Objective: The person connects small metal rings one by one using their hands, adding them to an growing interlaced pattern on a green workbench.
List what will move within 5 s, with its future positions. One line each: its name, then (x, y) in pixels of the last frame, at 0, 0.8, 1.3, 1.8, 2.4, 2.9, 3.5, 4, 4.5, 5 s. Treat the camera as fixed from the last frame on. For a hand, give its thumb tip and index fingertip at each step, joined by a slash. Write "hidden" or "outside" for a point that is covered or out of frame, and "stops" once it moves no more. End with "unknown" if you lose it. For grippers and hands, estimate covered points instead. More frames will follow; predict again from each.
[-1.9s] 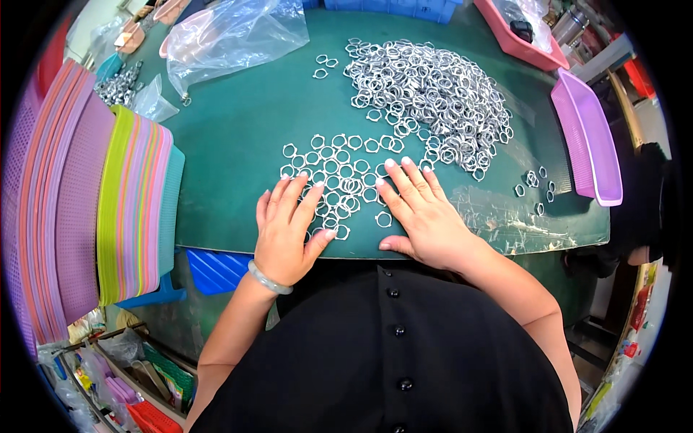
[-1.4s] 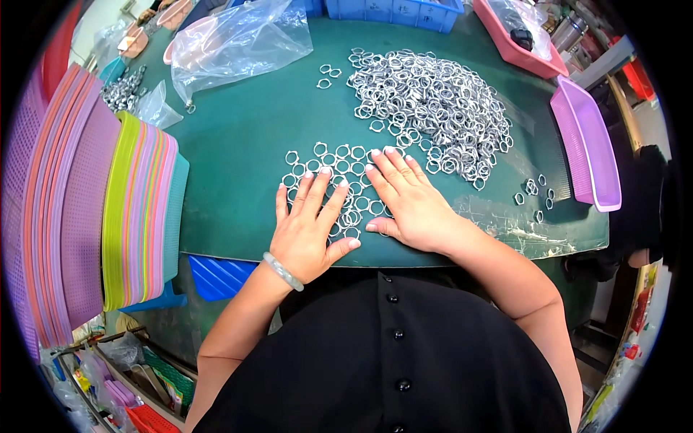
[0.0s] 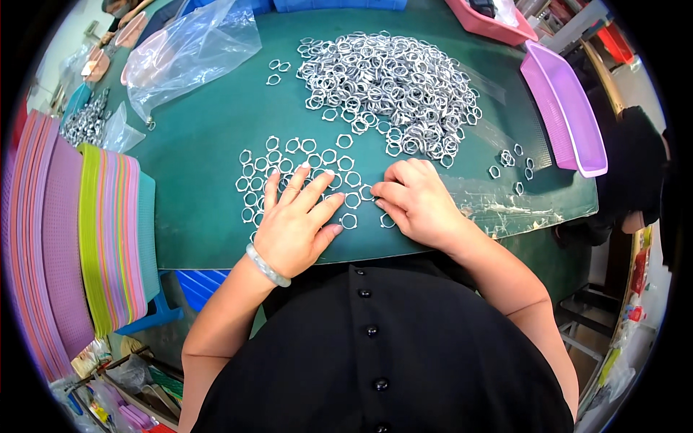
small silver metal ring: hidden hidden hidden hidden hidden hidden (368, 157) (366, 162) (371, 169) (387, 185)
small silver metal ring: (367, 193) (374, 194) (385, 194) stops
left hand: (332, 228)/(340, 198) (340, 219)/(343, 190) (341, 213)/(346, 184) (340, 181)/(339, 151) (349, 187)/(358, 163) (357, 163)/(373, 150) (360, 165)/(359, 149) (360, 166)/(355, 155) (362, 176)/(359, 170) (380, 192)/(373, 183)
right hand: (382, 203)/(376, 193) (376, 201)/(375, 186) (416, 178)/(396, 156) (417, 172)/(399, 149) (416, 184)/(409, 172) (399, 187)/(394, 167) (403, 184)/(399, 172) (404, 188)/(402, 175) (409, 188)/(408, 176) (394, 192)/(395, 181)

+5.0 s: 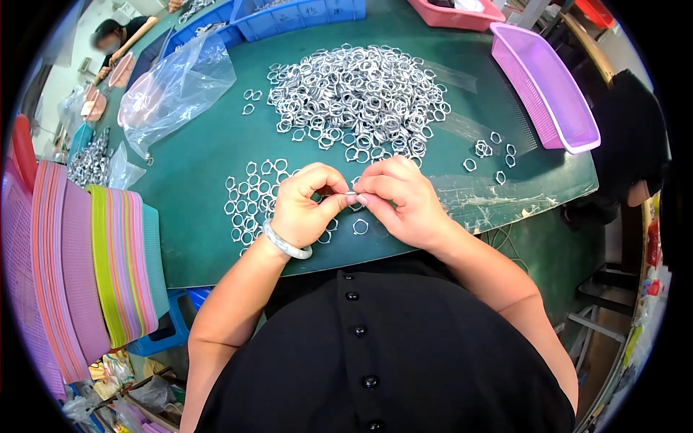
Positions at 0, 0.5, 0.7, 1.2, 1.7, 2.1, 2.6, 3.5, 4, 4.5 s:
small silver metal ring: (351, 195) (355, 192) (356, 195) (356, 198) (357, 198) (454, 161) (461, 166) stops
left hand: (352, 202)/(342, 194) (348, 193)/(350, 183) (349, 192)/(353, 185) (347, 196)/(352, 186) (347, 198)/(351, 183) (303, 191)/(309, 184) (301, 217)/(309, 205) (335, 245)/(341, 224) (334, 238)/(328, 210) (346, 232)/(339, 190)
right hand: (363, 201)/(361, 190) (362, 196)/(362, 195) (362, 197)/(360, 197) (362, 204)/(359, 197) (367, 203)/(360, 193) (456, 171)/(455, 165) (419, 192)/(414, 185) (379, 228)/(367, 201) (353, 250)/(339, 212) (368, 211)/(359, 180)

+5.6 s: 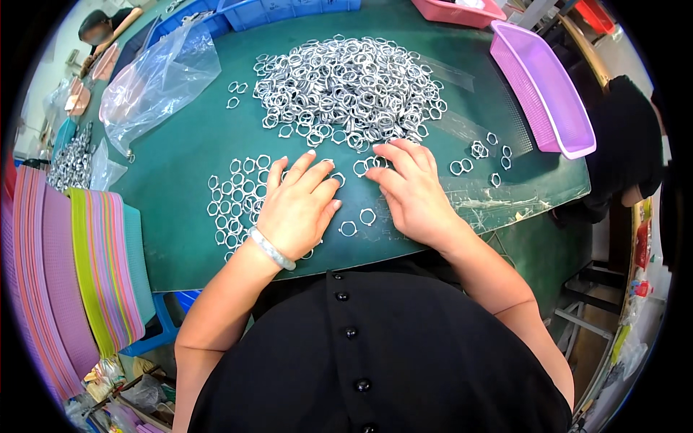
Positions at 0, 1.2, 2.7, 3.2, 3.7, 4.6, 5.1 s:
small silver metal ring: hidden hidden (381, 173) (381, 173) (366, 184) (367, 195) (359, 193)
left hand: (332, 202)/(335, 181) (359, 200)/(369, 173) (347, 208)/(359, 189) (341, 202)/(348, 185) (335, 203)/(343, 185) (355, 199)/(355, 191) (348, 198)/(351, 194)
right hand: (385, 189)/(369, 172) (403, 184)/(394, 165) (399, 192)/(392, 177) (390, 185)/(388, 175) (379, 193)/(372, 185) (385, 188)/(373, 191) (406, 173)/(401, 167)

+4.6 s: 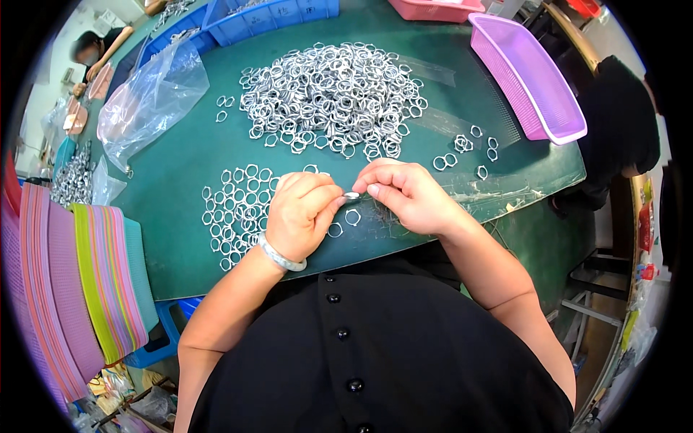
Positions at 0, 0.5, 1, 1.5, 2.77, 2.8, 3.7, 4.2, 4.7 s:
left hand: (341, 201)/(339, 193) (335, 201)/(337, 197) (337, 204)/(346, 192) (344, 210)/(349, 195) (350, 212)/(363, 185) (351, 212)/(363, 183) (348, 212)/(356, 183) (355, 205)/(357, 182) (351, 202)/(359, 180)
right hand: (369, 188)/(357, 192) (390, 172)/(385, 167) (386, 191)/(373, 181) (389, 185)/(377, 173) (407, 190)/(386, 178) (407, 189)/(384, 178) (411, 179)/(394, 162) (408, 176)/(392, 157) (399, 168)/(390, 157)

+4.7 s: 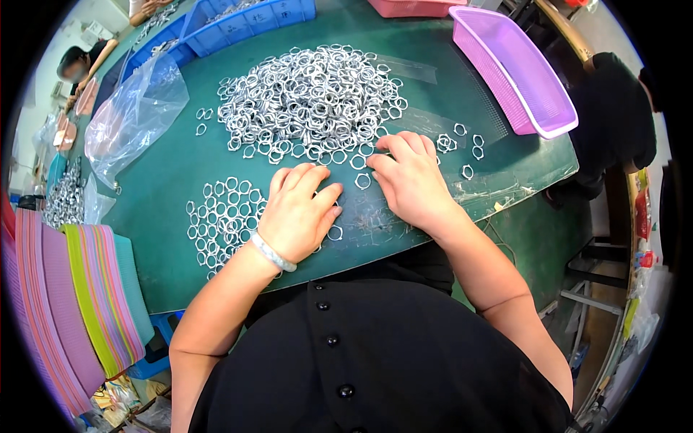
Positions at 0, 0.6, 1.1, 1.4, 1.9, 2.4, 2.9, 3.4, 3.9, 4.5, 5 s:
small silver metal ring: hidden hidden (361, 146) (377, 155) (413, 156) (443, 137) (467, 142) stops
left hand: (332, 210)/(339, 187) (324, 217)/(327, 193) (325, 221)/(327, 198) (321, 226)/(323, 203) (314, 229)/(317, 205) (321, 224)/(326, 195) (339, 219)/(349, 188) (315, 222)/(322, 189) (294, 229)/(298, 198) (306, 244)/(301, 202) (319, 254)/(310, 212)
right hand: (380, 172)/(370, 162) (365, 165)/(361, 158) (365, 163)/(361, 160) (377, 159)/(379, 146) (414, 154)/(410, 144) (445, 143)/(440, 132) (375, 177)/(371, 163) (381, 173)/(372, 154) (380, 197)/(362, 178) (341, 232)/(329, 203) (347, 203)/(329, 182)

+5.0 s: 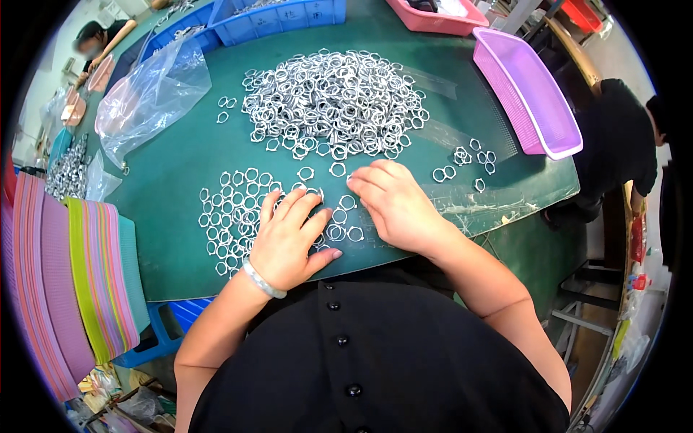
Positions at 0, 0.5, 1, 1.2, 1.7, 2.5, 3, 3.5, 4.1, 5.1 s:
left hand: (332, 252)/(328, 210) (324, 200)/(322, 165) (313, 189)/(321, 176) (316, 190)/(323, 155) (316, 191)/(321, 164) (314, 198)/(318, 180) (314, 198)/(319, 172) (308, 190)/(311, 175) (275, 172)/(294, 151) (280, 171)/(295, 155)
right hand: (364, 204)/(349, 183) (365, 180)/(347, 160) (365, 179)/(347, 166) (360, 189)/(346, 178) (366, 171)/(360, 160) (360, 185)/(351, 179) (352, 178)/(339, 164) (359, 163)/(354, 158) (354, 173)/(344, 167) (346, 161)/(340, 151)

